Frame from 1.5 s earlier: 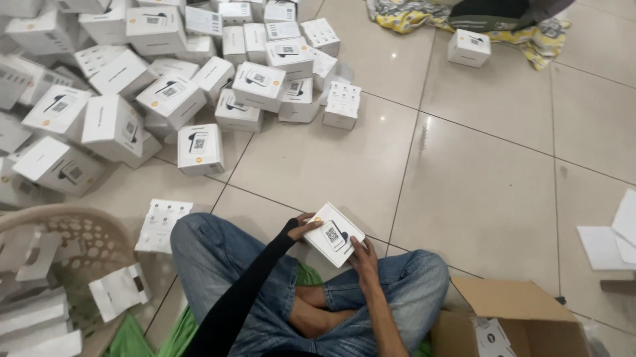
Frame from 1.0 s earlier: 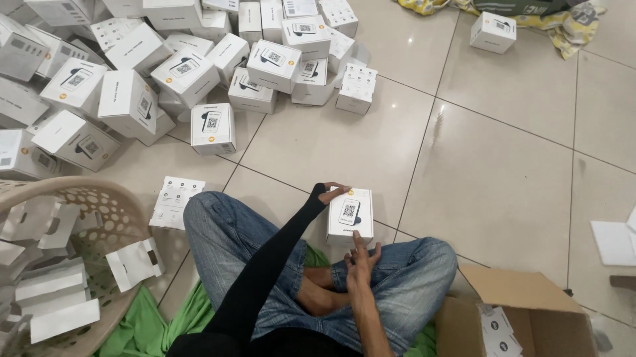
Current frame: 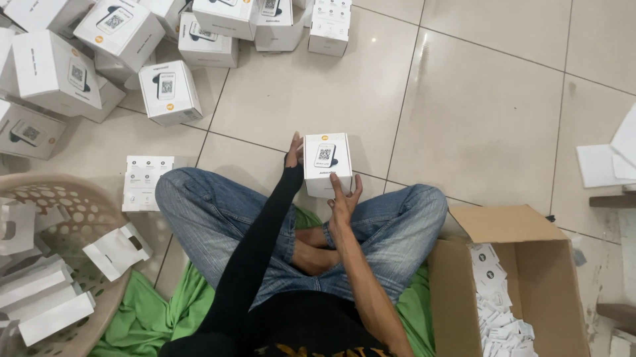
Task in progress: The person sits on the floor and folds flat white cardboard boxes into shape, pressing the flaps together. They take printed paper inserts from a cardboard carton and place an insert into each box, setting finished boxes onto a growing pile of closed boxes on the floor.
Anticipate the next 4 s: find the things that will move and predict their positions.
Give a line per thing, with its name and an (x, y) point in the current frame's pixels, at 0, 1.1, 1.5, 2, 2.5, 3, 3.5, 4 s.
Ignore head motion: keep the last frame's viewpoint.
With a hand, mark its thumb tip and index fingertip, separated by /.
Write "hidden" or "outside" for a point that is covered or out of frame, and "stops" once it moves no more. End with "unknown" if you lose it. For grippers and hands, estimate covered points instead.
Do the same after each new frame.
white product box with QR code picture: (328, 164) (326, 154) (338, 160) (331, 166) (335, 139) stops
bunch of printed paper leaflets: hidden hidden hidden hidden (524, 264) (513, 269) (511, 289) (510, 290)
left hand: (295, 139)/(303, 139) (297, 138)/(295, 134) (305, 141)/(307, 134) (309, 167)/(304, 147) (412, 191)/(421, 165) (535, 272)/(576, 271) (507, 281)/(519, 279) (514, 277)/(532, 279)
right hand: (331, 177)/(356, 176) (330, 180)/(335, 179) (341, 182)/(343, 175) (333, 175)/(339, 149) (505, 280)/(515, 274) (511, 278)/(536, 277) (529, 305)/(531, 299) (556, 327)/(561, 328)

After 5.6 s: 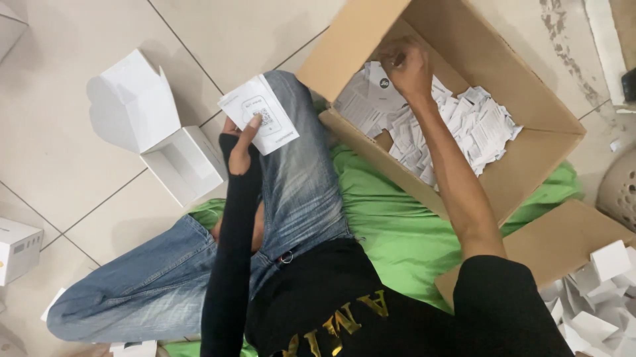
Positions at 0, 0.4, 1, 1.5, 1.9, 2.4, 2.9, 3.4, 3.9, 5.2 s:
white product box with QR code picture: (164, 144) (164, 144) (178, 165) (142, 177) stops
bunch of printed paper leaflets: (259, 114) (257, 138) (176, 190) (166, 194) stops
folded white cardboard insert with slot: (132, 349) (132, 349) (132, 349) (132, 349) outside outside (112, 344) (166, 215) (149, 186) (149, 186)
left hand: (257, 118)/(252, 102) (250, 143)/(250, 125) (162, 188)/(160, 175) (106, 260)/(67, 257) outside outside outside (101, 271)/(80, 268) outside outside
right hand: (380, 57)/(381, 50) (384, 60)/(384, 55) (169, 187)/(151, 166) (64, 251)/(42, 237) outside outside outside (117, 236)/(97, 233) outside outside

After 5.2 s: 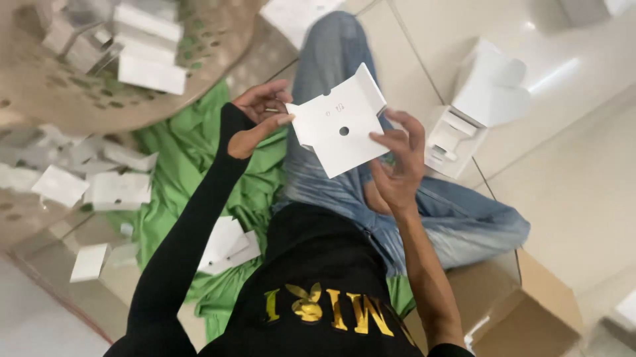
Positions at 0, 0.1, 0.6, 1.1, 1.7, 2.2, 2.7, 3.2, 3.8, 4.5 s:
white product box with QR code picture: (467, 124) (467, 124) (467, 124) (467, 124) (467, 124) (497, 136) (520, 136) (509, 153) (501, 161) (501, 137)
white cardboard insert with round hole: (340, 124) (390, 126) (432, 180) (499, 159) (501, 151) (472, 143) (484, 143) hidden hidden hidden
left hand: (285, 126)/(284, 83) (328, 133)/(336, 89) (420, 157)/(419, 137) (473, 159)/(491, 122) (472, 155)/(502, 122) (461, 133)/(460, 90) (490, 121)/(502, 87) (476, 139)/(495, 110) (469, 152)/(488, 113) (459, 142)/(467, 116)
right hand: (368, 154)/(364, 140) (404, 161)/(424, 137) (444, 213)/(450, 209) (519, 190)/(544, 156) (510, 179)/(537, 145) (494, 150)/(543, 129) (530, 141)/(551, 128) (503, 162)/(528, 141) (494, 172)/(532, 151) (494, 159)/(511, 148)

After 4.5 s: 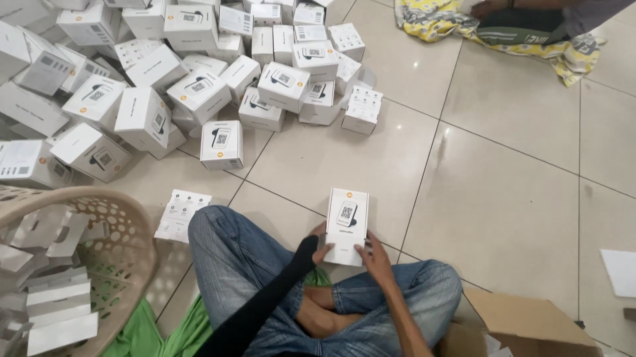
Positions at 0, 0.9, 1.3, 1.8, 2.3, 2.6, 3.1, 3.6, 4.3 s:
white product box with QR code picture: (347, 226) (364, 227) (370, 240) (369, 251) (454, 15) stops
white product box with QR code picture: (222, 145) (222, 145) (222, 145) (222, 145) (222, 145) (222, 145) (215, 129) (262, 158) (340, 211)
left hand: (331, 241)/(324, 219) (352, 224)/(345, 200) (350, 246)/(359, 215) (354, 246)/(351, 246) (389, 207)/(390, 160) (337, 218)/(334, 178) (219, 145)/(191, 131) (265, 176)/(255, 178) (319, 196)/(316, 184)
right hand: (357, 242)/(368, 226) (382, 233)/(392, 212) (378, 256)/(387, 230) (379, 267)/(382, 242) (401, 219)/(425, 192) (370, 221)/(379, 199) (240, 162)/(235, 133) (279, 169)/(287, 159) (359, 220)/(368, 214)

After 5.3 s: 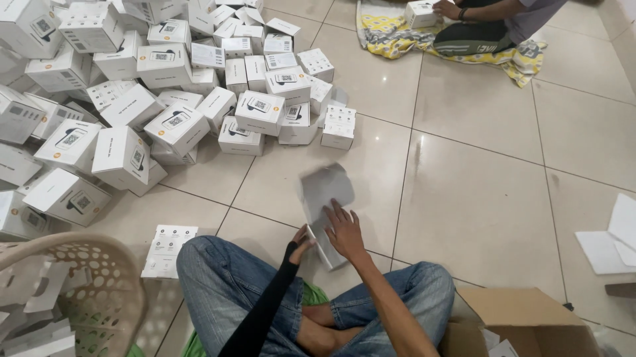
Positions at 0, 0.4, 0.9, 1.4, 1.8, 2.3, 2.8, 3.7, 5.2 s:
white product box with QR code picture: (328, 230) (325, 231) (333, 243) stops
bunch of printed paper leaflets: hidden hidden hidden outside outside outside outside outside (317, 261)
left hand: (309, 236)/(306, 222) (319, 244)/(314, 224) (390, 241)/(383, 207) outside outside outside outside outside outside
right hand: (325, 225)/(330, 205) (337, 255)/(337, 236) outside outside outside outside outside outside (137, 328)/(124, 323)

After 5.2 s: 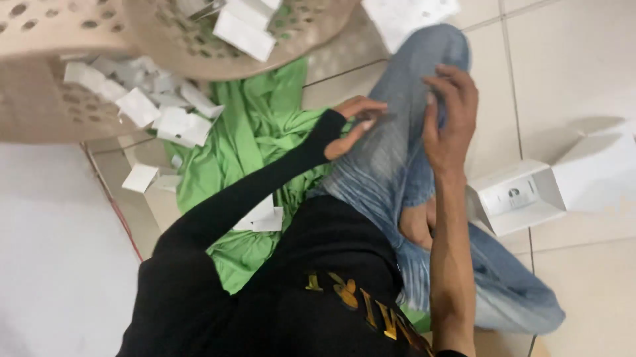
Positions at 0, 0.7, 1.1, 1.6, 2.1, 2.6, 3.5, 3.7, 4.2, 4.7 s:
folded white cardboard insert with slot: (244, 32) (244, 32) (227, 54) (331, 125) (491, 206) (500, 203) (468, 185) (468, 185) (468, 185) hidden
white cardboard insert with round hole: (263, 213) (263, 213) (263, 213) (263, 213) (263, 213) (263, 213) (263, 213) (277, 201) (287, 158) (435, 189)
left hand: (370, 124)/(384, 108) (156, 121)/(141, 108) (202, 56)/(193, 43) (296, 86)/(311, 69) (510, 209)/(533, 201) (512, 187)/(525, 184) (241, 157)/(238, 141) (246, 217)/(241, 182) (237, 193)/(243, 161) (377, 207)/(411, 161)
right hand: (437, 96)/(434, 82) (190, 123)/(178, 108) (200, 70)/(181, 36) (329, 120)/(327, 93) (536, 237)/(549, 225) (545, 225)/(547, 218) (275, 119)/(261, 81) (259, 190)/(248, 165) (283, 180)/(269, 174) (496, 221)/(517, 197)

